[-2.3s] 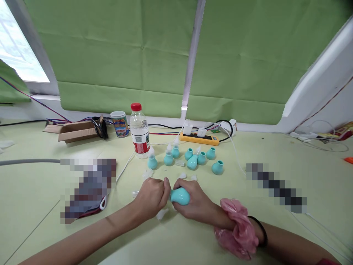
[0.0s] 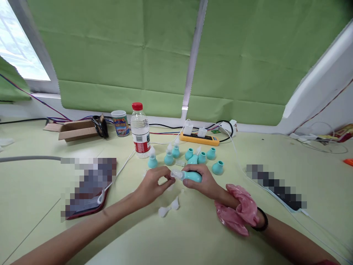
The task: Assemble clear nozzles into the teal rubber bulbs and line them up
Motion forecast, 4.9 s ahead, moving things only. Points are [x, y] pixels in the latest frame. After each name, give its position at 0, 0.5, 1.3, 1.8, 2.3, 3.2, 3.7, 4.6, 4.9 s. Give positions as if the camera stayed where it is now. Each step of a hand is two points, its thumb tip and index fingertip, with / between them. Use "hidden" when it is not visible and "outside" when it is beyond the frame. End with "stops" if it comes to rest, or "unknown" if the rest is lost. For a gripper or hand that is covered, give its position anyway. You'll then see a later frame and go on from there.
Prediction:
teal rubber bulb: [192, 177] [192, 177] [191, 180] [191, 185] [191, 184] [192, 196] [167, 177] [159, 170] [161, 168]
clear plastic connector: [178, 174] [176, 175] [174, 179] [175, 181] [175, 183] [175, 189] [164, 167] [159, 162] [160, 162]
white pointed nozzle tip: hidden hidden [164, 178] [165, 179] [165, 182] [166, 187] [162, 158] stops
left hand: [173, 179]/[172, 183] [168, 179]/[168, 178] [171, 187]/[169, 177] [169, 188]/[170, 179] [167, 189]/[168, 193] [170, 195]/[171, 199] [166, 161]/[164, 167] [162, 160]/[163, 156] [160, 163]/[163, 150]
right hand: [182, 181]/[183, 180] [182, 181]/[182, 180] [183, 186]/[181, 182] [182, 187]/[180, 182] [180, 192]/[180, 189] [181, 187]/[178, 200] [181, 182]/[177, 169] [181, 175]/[179, 166] [182, 172]/[179, 169]

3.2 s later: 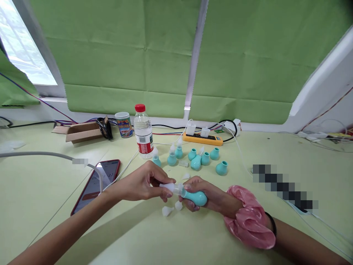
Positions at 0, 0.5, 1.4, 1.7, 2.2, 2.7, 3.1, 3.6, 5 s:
teal rubber bulb: [196, 198] [171, 180] [163, 171] stops
clear plastic connector: [179, 190] [167, 168] [163, 163] stops
white pointed nozzle tip: [169, 188] [165, 159] stops
clear plastic connector: [184, 163] hidden hidden hidden hidden hidden [180, 175] [183, 174] [181, 180]
white pointed nozzle tip: [167, 211] [167, 211] [167, 211] [167, 211] [172, 218] [179, 222] stops
left hand: [174, 196]/[175, 200] [170, 162]/[168, 168] [165, 160]/[166, 157] [164, 164]/[167, 151] [181, 200]/[192, 192] [185, 196]/[189, 199] [185, 197]/[189, 200] [183, 195]/[187, 196] [179, 178]/[183, 178]
right hand: [184, 188]/[182, 201] [184, 183]/[180, 170] [185, 175]/[182, 166] [186, 173]/[182, 170] [188, 173]/[188, 172] [189, 170]/[188, 168] [183, 171]/[177, 170] [184, 172]/[180, 171] [182, 178]/[177, 177]

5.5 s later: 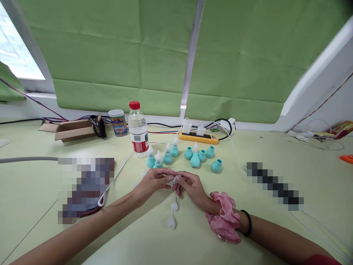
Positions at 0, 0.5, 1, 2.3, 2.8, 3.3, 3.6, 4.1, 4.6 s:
teal rubber bulb: [217, 166] [217, 166] [217, 166] [207, 182] [197, 174] [189, 177] [188, 179] [188, 181] [188, 182]
left hand: [175, 177]/[178, 176] [175, 176]/[175, 176] [178, 181]/[174, 171] [174, 177]/[178, 178] [173, 173]/[177, 169] [177, 174]/[178, 174] [176, 175]/[177, 176] [178, 179]/[178, 178] [178, 184]/[182, 177]
right hand: [177, 177]/[172, 177] [177, 178]/[171, 178] [176, 179]/[170, 179] [213, 185]/[211, 176] [202, 181]/[192, 172] [190, 176]/[187, 173] [194, 178]/[188, 176] [188, 182]/[185, 181] [186, 190]/[183, 188]

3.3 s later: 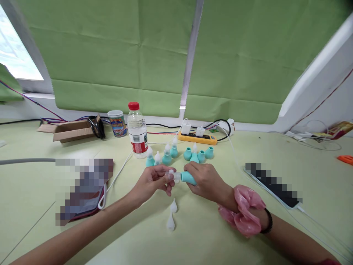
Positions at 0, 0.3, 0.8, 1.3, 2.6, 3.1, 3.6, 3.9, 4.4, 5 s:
clear plastic connector: [175, 177] [175, 178] [175, 179] [174, 181] [178, 173] [180, 170] [182, 172] [181, 176] [181, 178] [180, 181]
white pointed nozzle tip: [173, 206] [173, 206] [173, 206] [173, 206] [169, 184] [170, 168] [172, 172] [172, 176] [174, 178] [172, 180]
left hand: [176, 175]/[177, 175] [175, 176]/[176, 177] [177, 180]/[177, 179] [177, 185]/[181, 178] [171, 185]/[172, 185] [168, 168]/[168, 166] [172, 176]/[175, 169] [173, 178]/[177, 174] [173, 180]/[174, 186] [175, 186]/[179, 180]
right hand: [189, 177]/[186, 174] [193, 178]/[188, 176] [187, 183]/[184, 181] [185, 191]/[182, 189] [186, 180]/[186, 179] [190, 178]/[188, 179] [193, 175]/[191, 173] [195, 176]/[192, 175] [191, 182]/[191, 184] [182, 196]/[188, 194]

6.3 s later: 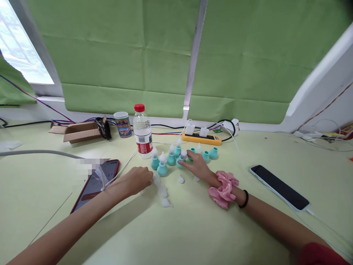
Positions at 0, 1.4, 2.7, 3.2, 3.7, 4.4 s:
left hand: [151, 180]/[147, 181] [166, 185]/[165, 182] unknown
right hand: [180, 162]/[182, 159] [182, 191]/[177, 187] [181, 193]/[177, 189] [183, 194]/[181, 190] [182, 192]/[179, 188] [182, 192]/[181, 182]

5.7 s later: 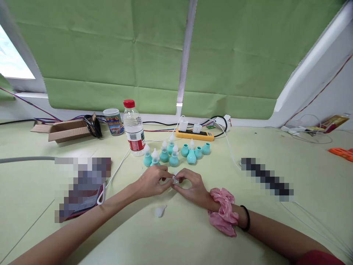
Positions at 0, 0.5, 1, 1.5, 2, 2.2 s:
left hand: [172, 181]/[175, 182] [173, 180]/[177, 179] [172, 178]/[177, 175] [168, 182]/[177, 171] [174, 176]/[177, 169] [177, 184]/[178, 179]

